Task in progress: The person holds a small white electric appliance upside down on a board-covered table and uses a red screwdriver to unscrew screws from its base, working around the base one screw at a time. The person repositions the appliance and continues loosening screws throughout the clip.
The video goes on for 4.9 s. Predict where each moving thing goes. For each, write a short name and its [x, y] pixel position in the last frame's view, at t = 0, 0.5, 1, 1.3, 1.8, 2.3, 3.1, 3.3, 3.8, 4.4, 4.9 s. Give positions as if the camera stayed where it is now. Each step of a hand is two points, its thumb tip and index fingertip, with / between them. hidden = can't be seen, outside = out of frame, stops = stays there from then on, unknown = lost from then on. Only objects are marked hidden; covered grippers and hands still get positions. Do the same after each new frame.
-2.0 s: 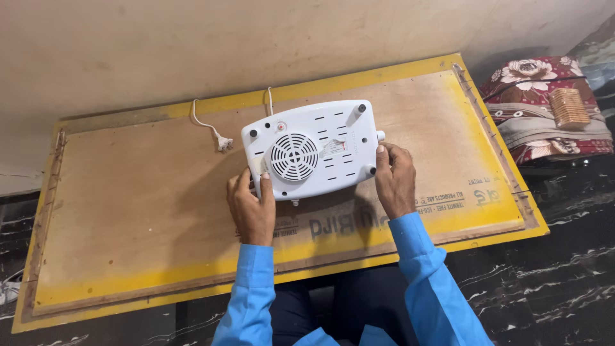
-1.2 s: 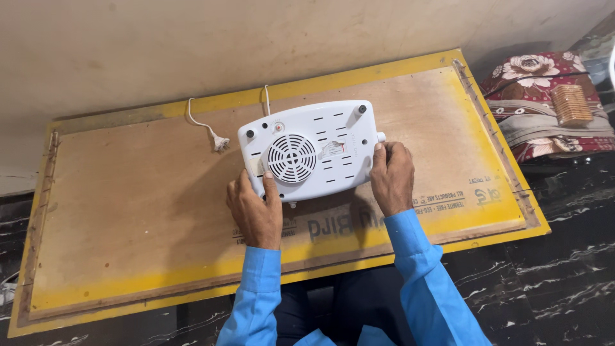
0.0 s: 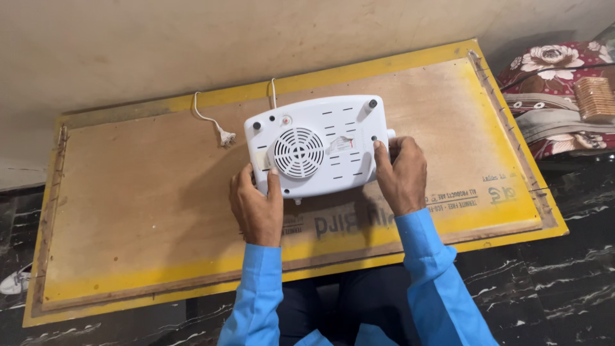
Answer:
white electric appliance: [318, 146] [318, 149] [318, 149] [319, 151] [323, 149] [324, 148] [331, 148] [330, 148] [333, 146] stops
red-handled screwdriver: hidden hidden hidden hidden [405, 181] [409, 174] [401, 134] [338, 135] [296, 129] [282, 120] [277, 122]
left hand: [273, 170]/[255, 165] [269, 146]/[245, 127] [266, 134]/[256, 121] [265, 134]/[255, 123] [271, 130]/[263, 114] [273, 133]/[264, 115] [278, 133]/[268, 116] [275, 132]/[267, 115] [280, 128]/[270, 111] [283, 125]/[272, 109] [284, 126]/[275, 111]
right hand: [378, 142]/[390, 146] [368, 121]/[382, 96] [370, 116]/[378, 108] [372, 116]/[378, 103] [417, 144]/[425, 135] [415, 185]/[427, 180] [417, 148]/[445, 133] [354, 148]/[374, 120] [305, 138]/[310, 113] [276, 125]/[301, 117] [302, 127]/[285, 122]

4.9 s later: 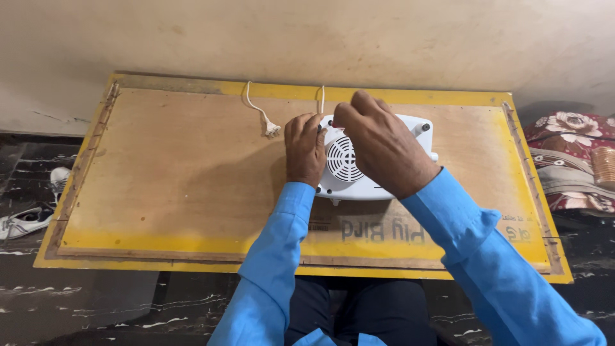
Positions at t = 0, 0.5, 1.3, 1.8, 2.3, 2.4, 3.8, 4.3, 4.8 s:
right hand: [357, 132]/[345, 124] [340, 124]/[348, 116] [350, 133]/[340, 129] [340, 126]/[352, 114] [352, 134]/[338, 105] [340, 132]/[346, 109] [334, 125]/[344, 114] [337, 135]/[337, 111] [355, 129]/[340, 121]

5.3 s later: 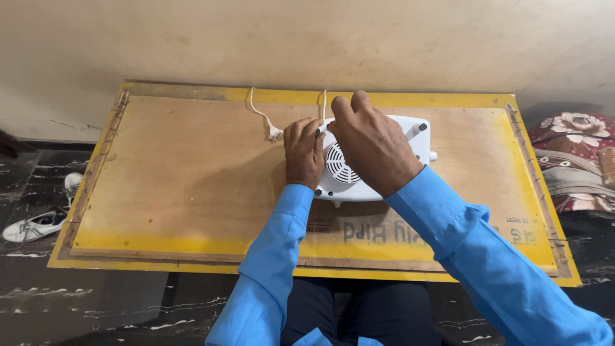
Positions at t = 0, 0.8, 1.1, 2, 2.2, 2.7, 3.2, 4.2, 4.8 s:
red-handled screwdriver: [333, 124] [334, 126] [334, 127] [332, 125] [335, 127] [372, 143] [376, 201] [350, 208] [344, 207]
right hand: [334, 130]/[344, 119] [331, 132]/[345, 120] [355, 135]/[338, 124] [338, 135]/[340, 119] [352, 132]/[338, 123] [378, 151]/[386, 133] [384, 207]/[395, 191] [352, 218]/[355, 204] [339, 218]/[357, 210]

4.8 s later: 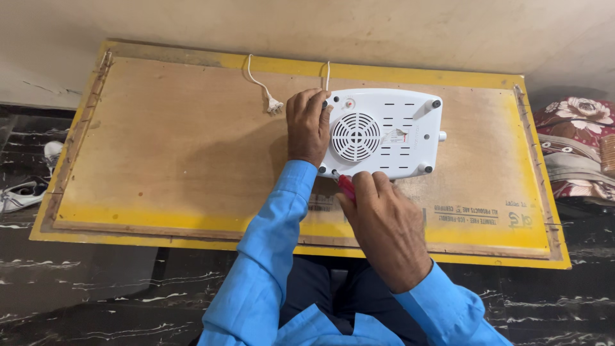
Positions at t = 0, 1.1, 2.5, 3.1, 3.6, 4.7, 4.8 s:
right hand: [342, 197]/[361, 189] [356, 210]/[341, 187] [345, 208]/[330, 190] [337, 206]/[331, 190] [340, 204]/[330, 187] [341, 199]/[336, 184] [342, 203]/[330, 185]

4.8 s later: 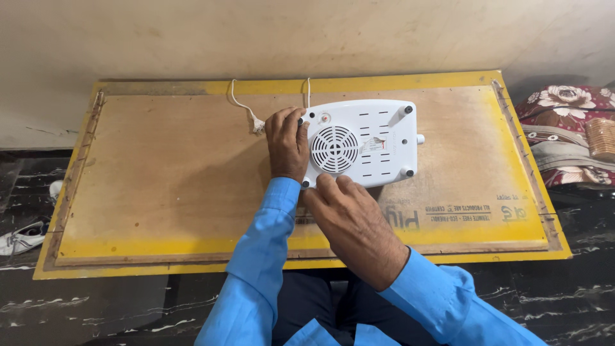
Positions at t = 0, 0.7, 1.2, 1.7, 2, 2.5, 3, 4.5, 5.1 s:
red-handled screwdriver: hidden hidden [337, 193] [461, 166] [451, 164] [434, 154] [425, 150] stops
right hand: [329, 214]/[316, 198] [325, 214]/[322, 195] [352, 208]/[343, 193] [471, 178]/[479, 162] [463, 177]/[469, 162] [444, 170]/[445, 153] [430, 159]/[438, 146] [429, 157]/[438, 150] [429, 153]/[444, 149]

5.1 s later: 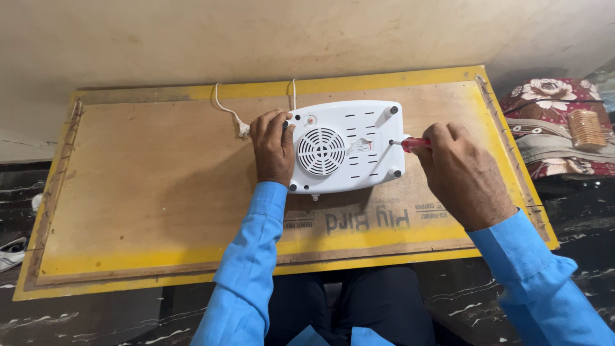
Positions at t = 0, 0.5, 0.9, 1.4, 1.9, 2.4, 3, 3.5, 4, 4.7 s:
red-handled screwdriver: [412, 145] [414, 147] [411, 147] [413, 146] [413, 147] [413, 147] [452, 154] [435, 179] [417, 180] hidden
left hand: [292, 126]/[288, 116] [292, 126]/[288, 116] [292, 126]/[288, 116] [292, 127]/[288, 116] [291, 127]/[287, 116] [291, 128]/[287, 116] [292, 127]/[288, 116] [286, 135]/[269, 115] [284, 171]/[272, 157] [287, 172]/[272, 162]
right hand: [416, 151]/[431, 147] [411, 158]/[422, 128] [418, 156]/[418, 139] [421, 153]/[421, 138] [418, 157]/[419, 132] [408, 158]/[419, 130] [467, 167]/[469, 142] [441, 189]/[449, 178] [418, 192]/[426, 181] [411, 155]/[403, 155]

